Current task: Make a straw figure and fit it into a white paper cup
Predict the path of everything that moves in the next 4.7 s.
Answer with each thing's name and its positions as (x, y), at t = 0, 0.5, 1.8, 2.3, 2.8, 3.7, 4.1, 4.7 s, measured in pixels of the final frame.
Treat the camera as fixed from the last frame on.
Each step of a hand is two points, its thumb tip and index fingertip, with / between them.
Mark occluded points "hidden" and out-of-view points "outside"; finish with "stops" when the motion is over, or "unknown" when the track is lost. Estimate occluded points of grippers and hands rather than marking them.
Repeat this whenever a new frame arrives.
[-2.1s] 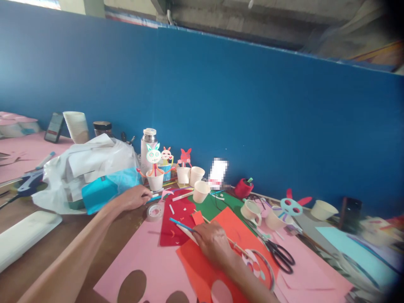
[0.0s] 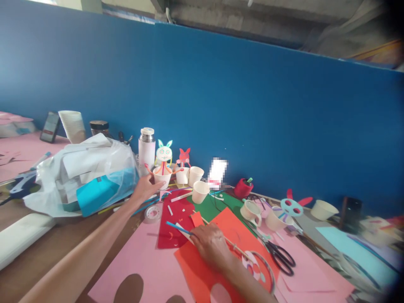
white paper cup with green-eared bunny straw figure: (163, 173) (181, 178) (174, 177) stops
blue straw: (180, 229) (181, 229) (179, 230) (179, 230) (179, 232) (205, 208) (212, 217) (206, 220)
orange straw: hidden hidden hidden hidden (145, 184) (187, 209) (198, 225) (186, 242)
left hand: (164, 182)/(159, 180) (181, 187)/(177, 183) (157, 181)/(155, 177) (155, 182)/(154, 178) (137, 188)/(134, 189) (190, 210)/(188, 214) (187, 229)/(189, 235) (150, 187)/(151, 189)
right hand: (194, 235)/(194, 240) (195, 235)/(195, 240) (193, 237)/(194, 241) (193, 236)/(194, 241) (193, 236)/(195, 242) (200, 222)/(199, 229) (196, 225)/(195, 234) (192, 231)/(194, 243)

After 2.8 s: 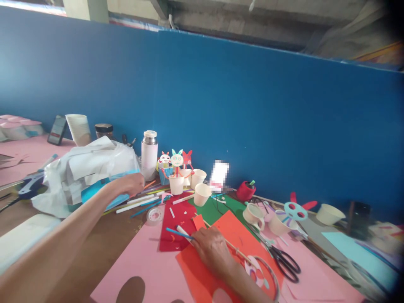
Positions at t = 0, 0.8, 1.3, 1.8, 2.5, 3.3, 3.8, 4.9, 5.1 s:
blue straw: (181, 235) (207, 210) (214, 220) (208, 222) (206, 224) (205, 224) (205, 224) (204, 218) (211, 216)
orange straw: (147, 186) (189, 213) (199, 228) (187, 244) (187, 246) (186, 249) (185, 249) (185, 249) (185, 233)
yellow straw: hidden hidden hidden hidden hidden hidden hidden (167, 201) (182, 216)
left hand: (140, 190)/(137, 191) (192, 212)/(190, 216) (189, 232)/(191, 238) (152, 189)/(153, 191) (145, 189)/(144, 190) (144, 185)/(143, 189) unknown
right hand: (195, 239)/(196, 245) (202, 225)/(201, 232) (198, 228)/(197, 236) (194, 234)/(196, 246) (194, 235)/(197, 248) (193, 236)/(196, 249) (192, 236)/(195, 249) (196, 230)/(201, 247) (199, 226)/(201, 241)

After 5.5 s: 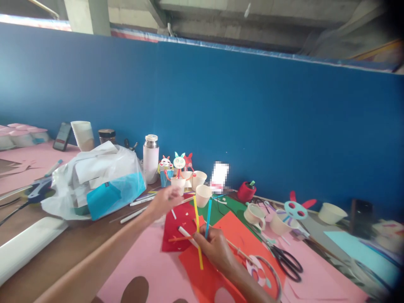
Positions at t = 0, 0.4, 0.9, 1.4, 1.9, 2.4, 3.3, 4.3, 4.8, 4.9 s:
white paper cup with green-eared bunny straw figure: (178, 180) (180, 180) (177, 176) (169, 170) (169, 181) (185, 186) (184, 186) (188, 185) (181, 183) (181, 183)
blue paper cup with red-and-white animal face: (165, 174) (165, 174) (165, 174) (165, 174) (165, 174) (165, 174) (165, 174) (165, 174) (157, 186) (155, 184)
orange straw: (182, 239) (202, 302) (202, 302) (202, 302) hidden hidden hidden hidden hidden hidden
left hand: (183, 199)/(181, 191) (182, 188)/(174, 174) (178, 183)/(173, 174) (169, 181)/(164, 168) (166, 192)/(164, 177) (183, 196)/(181, 183) (180, 193)/(183, 181) (176, 184)/(175, 177) (157, 192)/(157, 177) (155, 191)/(154, 174)

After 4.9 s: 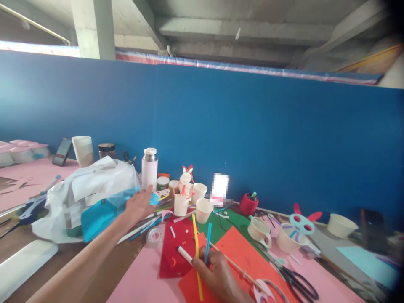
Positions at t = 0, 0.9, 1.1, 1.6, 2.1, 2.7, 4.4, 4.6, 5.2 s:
blue paper cup with red-and-white animal face: (153, 199) (167, 185) (166, 182) (167, 186) (166, 188) (162, 192) stops
blue straw: (208, 243) (206, 246) (205, 244) (204, 247) (204, 247) (204, 248) stops
yellow straw: (197, 256) (196, 257) (195, 256) (195, 259) (195, 261) (194, 262) stops
thin yellow straw: hidden hidden hidden hidden hidden (160, 211) hidden (146, 213) (149, 212)
left hand: (153, 206)/(152, 188) (169, 190)/(161, 187) (170, 190)/(160, 186) (171, 189)/(161, 188) (168, 189)/(160, 186) (152, 209)/(153, 214) unknown
right hand: (195, 259)/(204, 271) (193, 261)/(203, 274) (193, 261)/(203, 275) (194, 264)/(203, 276) (193, 265)/(203, 277) (192, 266)/(202, 279) (192, 269)/(201, 283) stops

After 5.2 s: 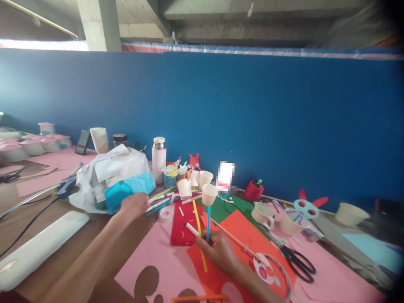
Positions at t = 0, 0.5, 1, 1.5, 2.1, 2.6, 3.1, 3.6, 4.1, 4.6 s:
white paper cup with green-eared bunny straw figure: (184, 185) (184, 185) (186, 184) (190, 179) (192, 171) (186, 173) (185, 173) (180, 174) stops
left hand: (146, 205)/(146, 210) (160, 203)/(160, 209) (181, 184)/(182, 181) (188, 181)/(186, 182) (190, 173)/(187, 175) (187, 175)/(184, 176) (186, 175)/(184, 175) (183, 177)/(181, 174) (155, 179)/(155, 178) (156, 178)/(158, 179)

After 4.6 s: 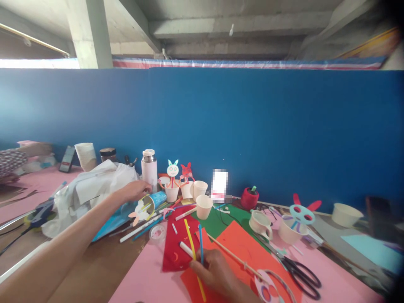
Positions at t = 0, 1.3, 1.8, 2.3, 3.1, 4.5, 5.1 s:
blue paper cup with red-and-white animal face: (153, 202) (151, 190) (155, 194) (153, 195) stops
blue straw: (201, 244) (200, 244) (200, 245) (199, 244) (199, 245) (199, 244) (225, 217)
yellow straw: (194, 258) (194, 258) (194, 258) (193, 259) (193, 257) (191, 258) (214, 229)
left hand: (146, 194)/(148, 195) (145, 188)/(146, 188) (150, 189)/(146, 193) (156, 192)/(155, 197) (181, 202)/(180, 196) (159, 211)/(162, 211) (156, 210)/(159, 209)
right hand: (194, 263)/(199, 274) (194, 263)/(200, 274) (193, 265)/(200, 275) (193, 264)/(200, 276) (193, 263)/(200, 275) (190, 262)/(193, 271) (210, 230)/(215, 240)

